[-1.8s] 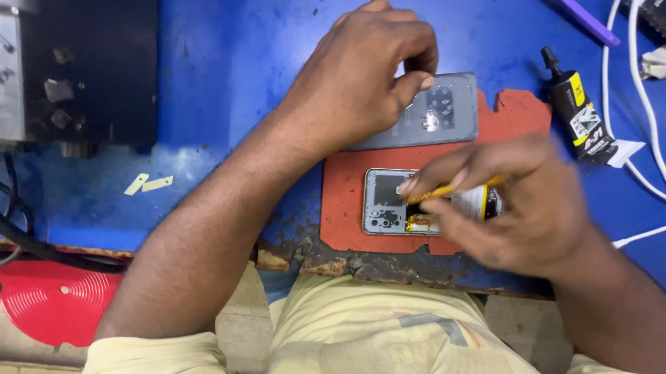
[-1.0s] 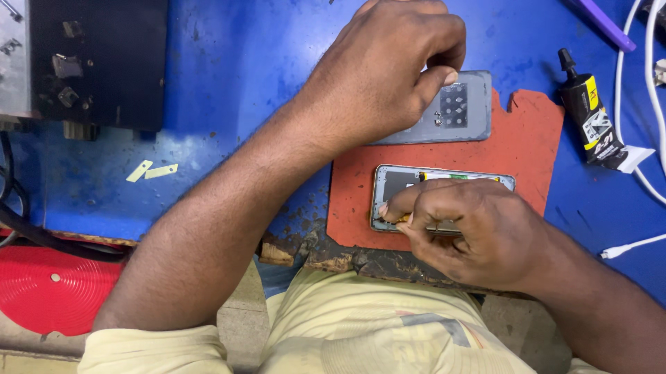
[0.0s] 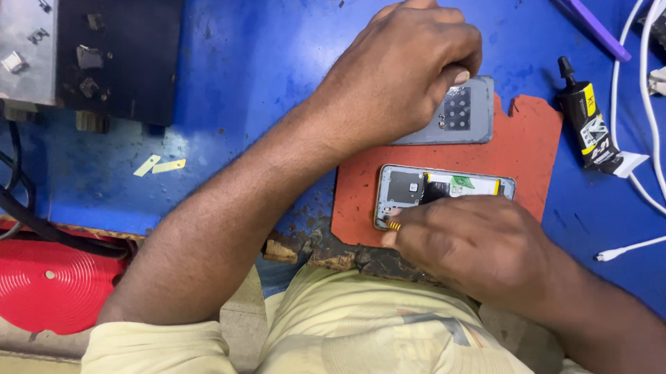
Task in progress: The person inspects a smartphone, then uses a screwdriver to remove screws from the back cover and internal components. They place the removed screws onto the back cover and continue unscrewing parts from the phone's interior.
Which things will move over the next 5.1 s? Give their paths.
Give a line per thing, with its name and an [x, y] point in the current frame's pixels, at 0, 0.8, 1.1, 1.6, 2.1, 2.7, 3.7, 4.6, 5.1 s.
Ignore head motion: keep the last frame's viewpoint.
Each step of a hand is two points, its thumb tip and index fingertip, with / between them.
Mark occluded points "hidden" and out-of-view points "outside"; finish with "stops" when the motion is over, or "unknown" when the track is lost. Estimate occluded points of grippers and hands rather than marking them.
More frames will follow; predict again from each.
gold precision screwdriver: [395, 225] [391, 223] [472, 179] [614, 96] [608, 105] [582, 114] [411, 207] hidden hidden
left hand: [463, 77]/[460, 71] [451, 78]/[461, 74] [460, 86]/[464, 74] [479, 104]/[469, 83] [479, 110]/[469, 88] [497, 115]/[486, 76] [483, 25]/[467, 38] [487, 42]/[481, 33] [489, 43]/[481, 37]
right hand: [398, 253]/[405, 234] [402, 250]/[401, 232] [441, 192]/[459, 170] [571, 100]/[614, 69] [555, 98]/[572, 84] [519, 135]/[592, 103] [410, 221]/[434, 200] [416, 226]/[427, 207] [414, 223]/[424, 202]

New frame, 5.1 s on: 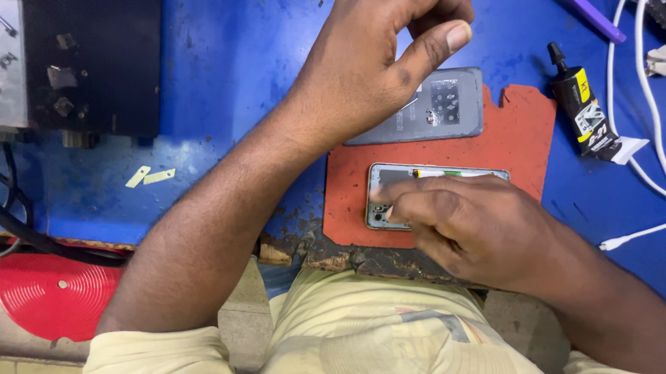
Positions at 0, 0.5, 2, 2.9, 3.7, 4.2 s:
gold precision screwdriver: hidden hidden [579, 70] [572, 77] [642, 153] [570, 177]
left hand: [465, 34]/[457, 28] [461, 39]/[453, 33] [458, 113]/[459, 82] [458, 107]/[454, 88] [457, 91]/[457, 78] [450, 76]/[462, 71]
right hand: [402, 222]/[408, 202] [404, 226]/[401, 208] [540, 85]/[618, 56] [542, 92]/[629, 62] [597, 156]/outside [544, 183]/[600, 160]

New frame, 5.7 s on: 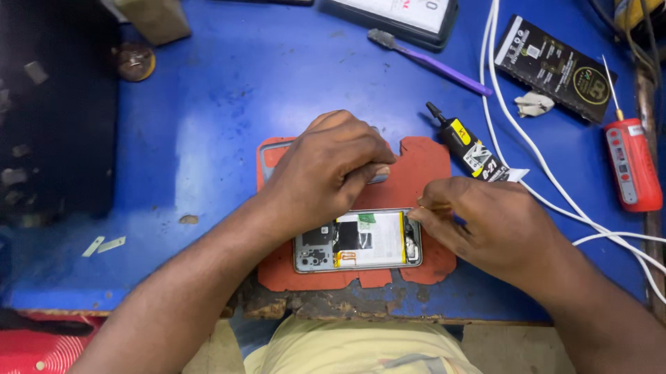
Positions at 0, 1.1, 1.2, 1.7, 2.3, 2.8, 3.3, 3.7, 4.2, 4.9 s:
gold precision screwdriver: [437, 206] [495, 171] [498, 176] [469, 195] [479, 197] [470, 203] [462, 209] [456, 213] [435, 217] hidden
left hand: [379, 173]/[386, 161] [401, 196]/[384, 183] [405, 196]/[384, 183] [403, 199]/[387, 186] [399, 207]/[414, 167] [352, 116]/[361, 113] [353, 133]/[354, 123] [340, 154]/[352, 149] [342, 148]/[347, 150] [381, 175]/[402, 163]
right hand: [420, 225]/[425, 204] [463, 186]/[503, 158] [471, 186]/[523, 159] [447, 204]/[491, 186] [458, 212]/[479, 189] [442, 229]/[448, 210] [444, 241]/[444, 218] [443, 233]/[447, 215] [435, 233]/[442, 216] [441, 237]/[443, 216]

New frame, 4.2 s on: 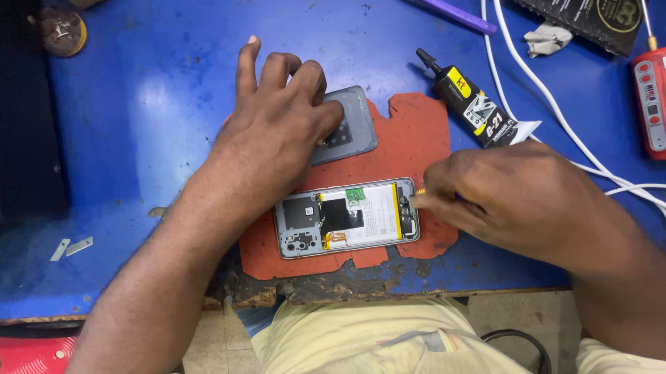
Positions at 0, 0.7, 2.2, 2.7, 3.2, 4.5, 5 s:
gold precision screwdriver: [423, 192] hidden [470, 173] [470, 166] [471, 181] [485, 143] [475, 161]
left hand: [314, 124]/[322, 126] [358, 152]/[379, 136] [388, 164]/[393, 131] [389, 165]/[398, 126] [387, 153]/[388, 87] [405, 186]/[394, 173] [401, 184]/[391, 172]
right hand: [424, 210]/[431, 191] [431, 214]/[432, 190] [440, 182]/[490, 169] [436, 178]/[484, 159] [447, 195]/[472, 180] [464, 160]/[526, 122] [449, 167]/[504, 140]

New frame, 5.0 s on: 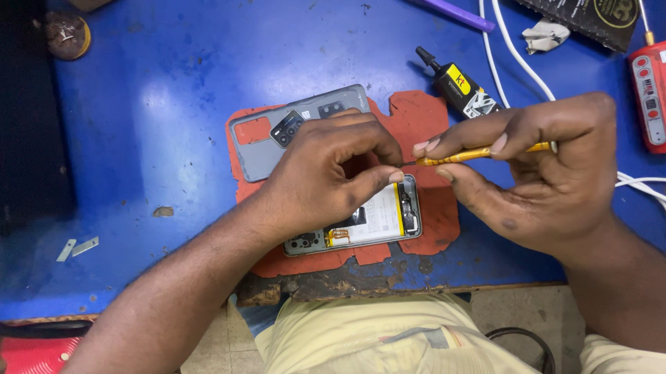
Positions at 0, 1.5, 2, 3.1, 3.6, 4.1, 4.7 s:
gold precision screwdriver: [479, 154] [439, 172] [435, 165] [440, 171] [473, 168] [457, 171] [433, 197]
left hand: [401, 178]/[392, 165] [314, 141]/[320, 121] [306, 135]/[317, 135] [367, 155]/[389, 125] [383, 167]/[395, 124] [385, 168]/[398, 127] [346, 100]/[349, 67]
right hand: [451, 161]/[509, 132] [425, 194]/[433, 175] [416, 184]/[433, 158] [421, 184]/[436, 161] [454, 176]/[492, 163] [431, 182]/[487, 157] [436, 213]/[442, 190]

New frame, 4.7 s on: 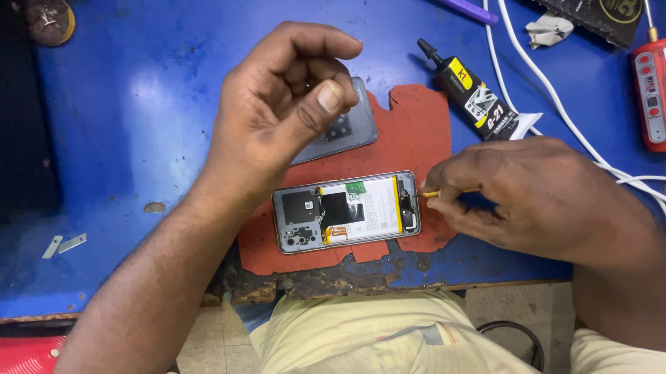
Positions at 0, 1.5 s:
gold precision screwdriver: [433, 193] [420, 190]
left hand: [343, 94]/[347, 60] [315, 134]/[312, 126]
right hand: [436, 209]/[442, 186] [426, 209]/[427, 183]

